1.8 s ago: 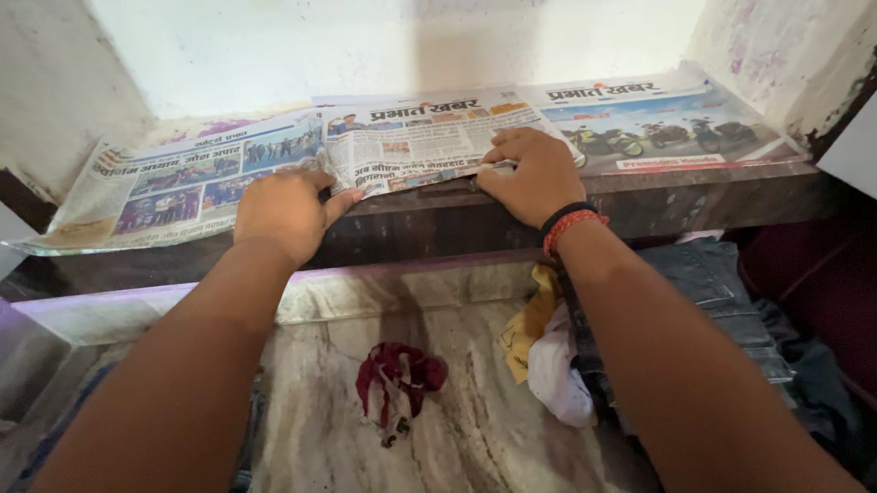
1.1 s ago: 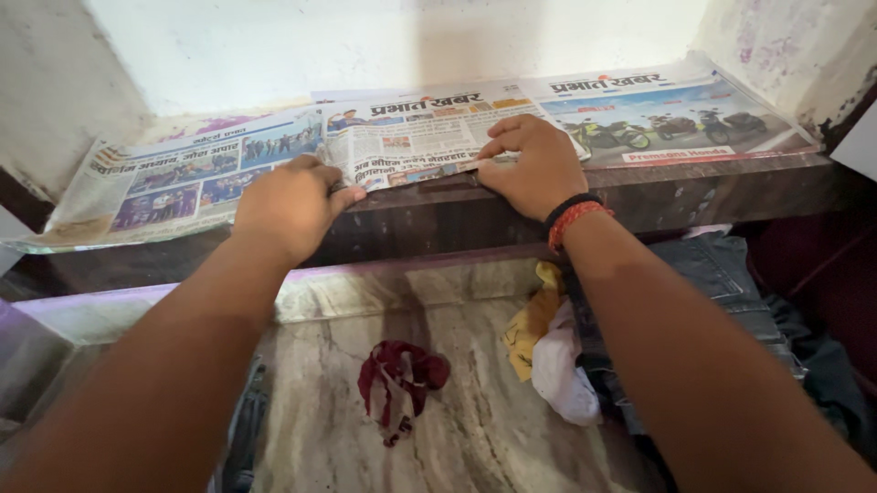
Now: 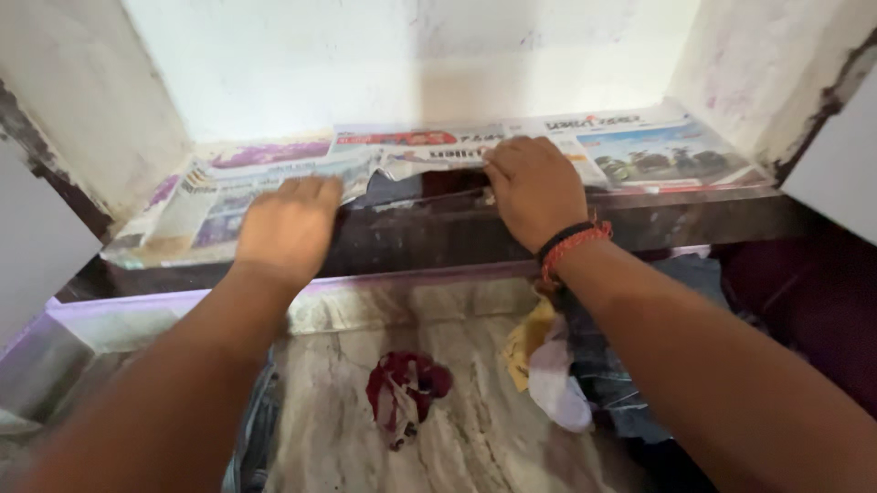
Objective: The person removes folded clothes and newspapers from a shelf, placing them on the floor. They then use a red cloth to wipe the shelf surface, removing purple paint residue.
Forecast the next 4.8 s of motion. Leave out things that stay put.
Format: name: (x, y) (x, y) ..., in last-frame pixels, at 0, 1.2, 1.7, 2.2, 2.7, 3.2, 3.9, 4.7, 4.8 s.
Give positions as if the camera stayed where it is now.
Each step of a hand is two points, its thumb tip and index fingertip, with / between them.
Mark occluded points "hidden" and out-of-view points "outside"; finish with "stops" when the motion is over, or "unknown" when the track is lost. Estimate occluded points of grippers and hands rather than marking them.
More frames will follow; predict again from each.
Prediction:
newspaper sheet with sports photos: (349, 181) (297, 332) (381, 292) outside hidden hidden hidden hidden hidden
left hand: (322, 207)/(330, 195) (172, 377)/(195, 363) (307, 335)/(314, 314) (609, 243)/(624, 229) outside unknown
right hand: (490, 165)/(488, 164) (524, 346)/(519, 336) (594, 322)/(605, 298) outside unknown

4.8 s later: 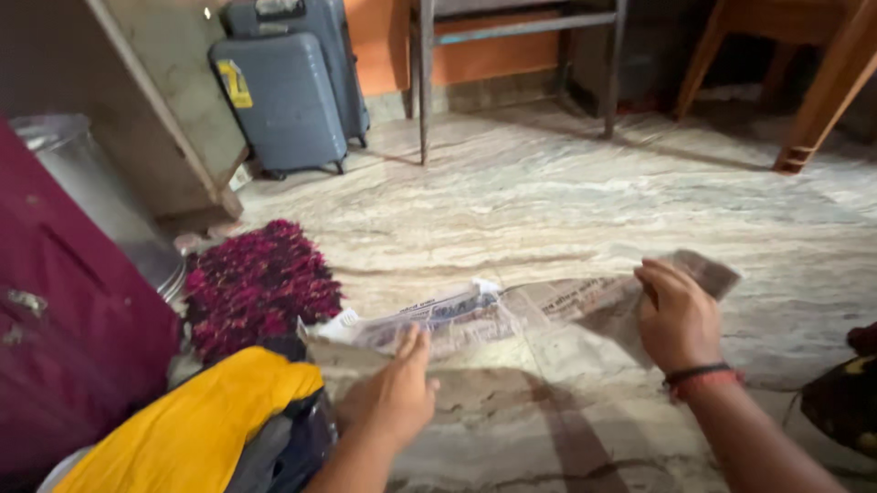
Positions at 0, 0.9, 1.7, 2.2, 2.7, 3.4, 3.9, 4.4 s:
newspaper sheet with sports photos: (514, 312) (464, 344) (444, 332) stops
left hand: (430, 380)/(419, 327) (435, 443)/(433, 380) (390, 436)/(381, 384) (231, 379)/(213, 332) outside unknown
right hand: (650, 288)/(639, 268) (556, 388)/(582, 366) (474, 371)/(496, 340) (309, 321)/(332, 280) outside outside outside outside

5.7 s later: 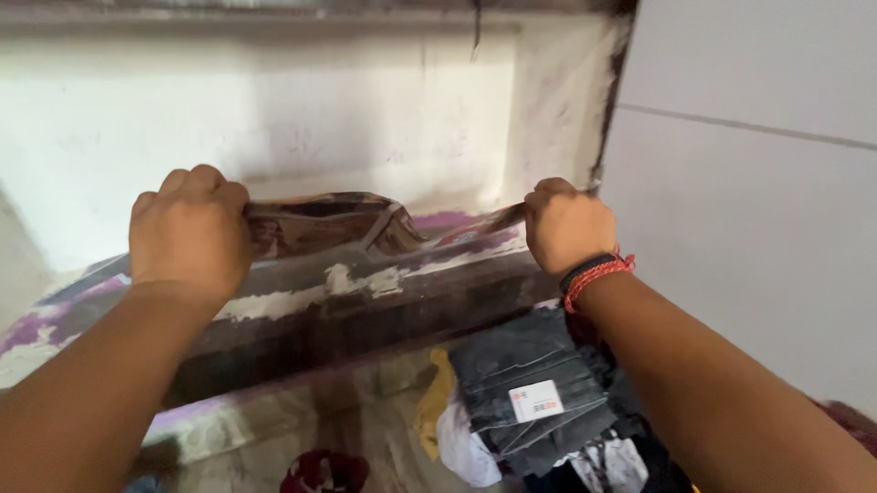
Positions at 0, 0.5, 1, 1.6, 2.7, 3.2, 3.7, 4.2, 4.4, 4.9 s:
newspaper sheet with motorcycle ad: (397, 230) outside hidden hidden outside outside outside hidden hidden hidden
left hand: (232, 225)/(237, 211) (733, 220)/(727, 206) outside outside outside outside outside (353, 469)/(336, 460) outside/(296, 481) outside/(320, 481)
right hand: (533, 206)/(533, 214) outside unknown

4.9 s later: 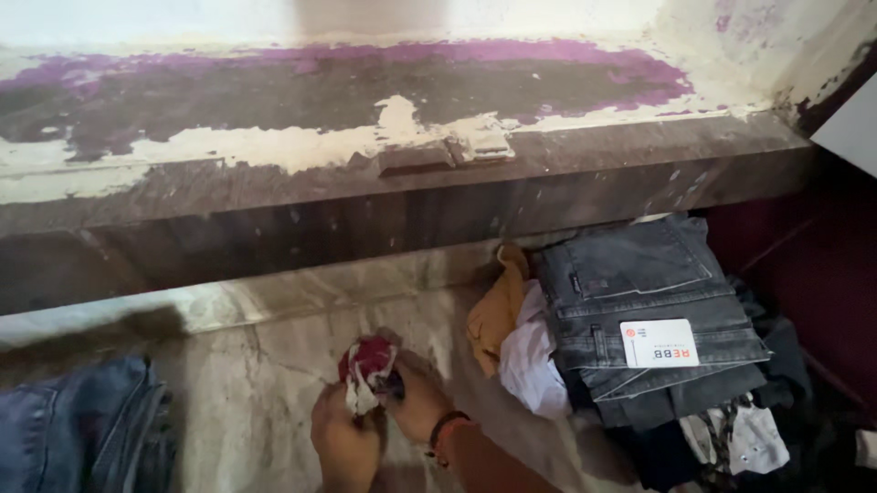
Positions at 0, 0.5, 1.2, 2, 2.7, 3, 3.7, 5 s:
red cloth: (367, 370) (387, 336) (417, 248) outside (551, 32) (619, 27) (542, 47) (746, 45)
left hand: (369, 406)/(355, 380) (332, 362)/(316, 328) (318, 265)/(307, 231) (475, 32)/outside (471, 52)/(437, 20) (477, 53)/(443, 23) (468, 57)/(447, 36) (463, 57)/(444, 51)
right hand: (381, 397)/(390, 357) (442, 334)/(441, 300) (561, 252)/(531, 157) (545, 3)/outside (537, 62)/(514, 49) (651, 60)/(606, 30) (567, 76)/(549, 43) (751, 65)/(763, 14)

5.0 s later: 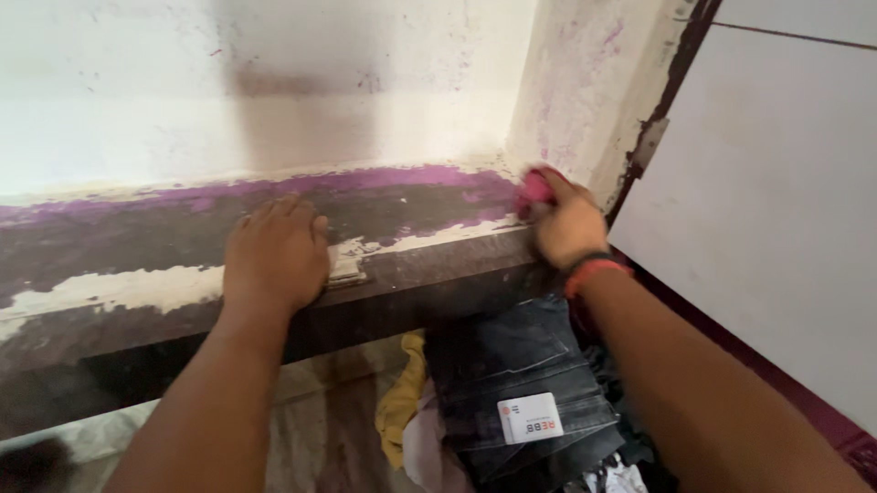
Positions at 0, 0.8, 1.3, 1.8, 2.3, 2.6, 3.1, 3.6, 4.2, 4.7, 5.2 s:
red cloth: (539, 193) (544, 218) (393, 235) (457, 232) (449, 217) (383, 263) (343, 249) (348, 257) (534, 212) (382, 242) (510, 210)
left hand: (318, 221)/(308, 212) (267, 241)/(238, 223) (262, 243)/(243, 235) (261, 246)/(242, 237) (255, 244)/(240, 238) (255, 245)/(240, 240) (248, 244)/(241, 238) (252, 246)/(242, 241) (262, 244)/(249, 237) stops
right hand: (542, 209)/(544, 174) (532, 219)/(553, 209) (400, 233)/(391, 208) (454, 243)/(459, 228) (455, 227)/(447, 201) (385, 290)/(381, 266) (345, 261)/(334, 241) (330, 274)/(332, 230) (520, 225)/(537, 211) (389, 236)/(378, 219) (501, 221)/(507, 202)

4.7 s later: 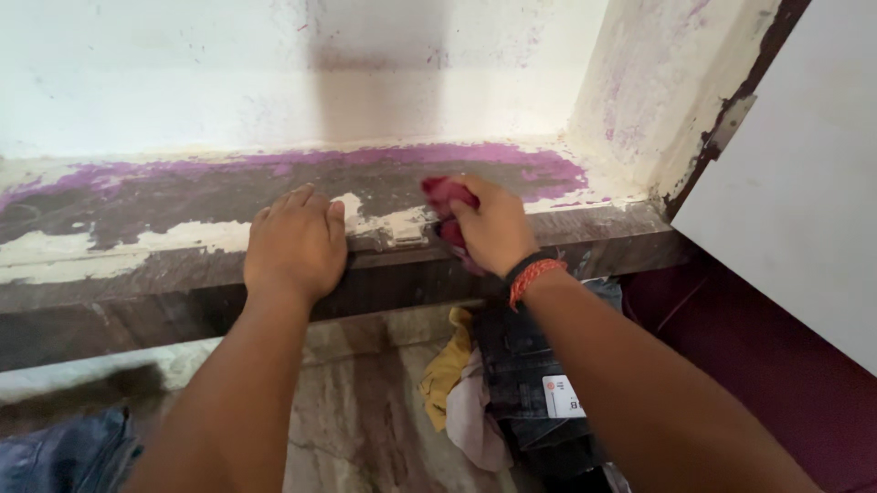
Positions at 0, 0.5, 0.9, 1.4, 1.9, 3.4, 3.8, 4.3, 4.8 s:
red cloth: (449, 208) (575, 186) (445, 206) (277, 214) (252, 227) (235, 232) (227, 221) outside outside
left hand: (337, 205)/(324, 202) (339, 205)/(326, 203) (327, 197)/(327, 195) (121, 232)/(116, 210) (107, 228)/(95, 204) (112, 222)/(93, 203) (40, 248)/(26, 214) outside outside
right hand: (457, 203)/(447, 186) (565, 195)/(573, 177) (454, 212)/(445, 186) (284, 225)/(278, 223) (242, 202)/(239, 175) (241, 260)/(225, 235) (240, 197)/(232, 178) outside outside

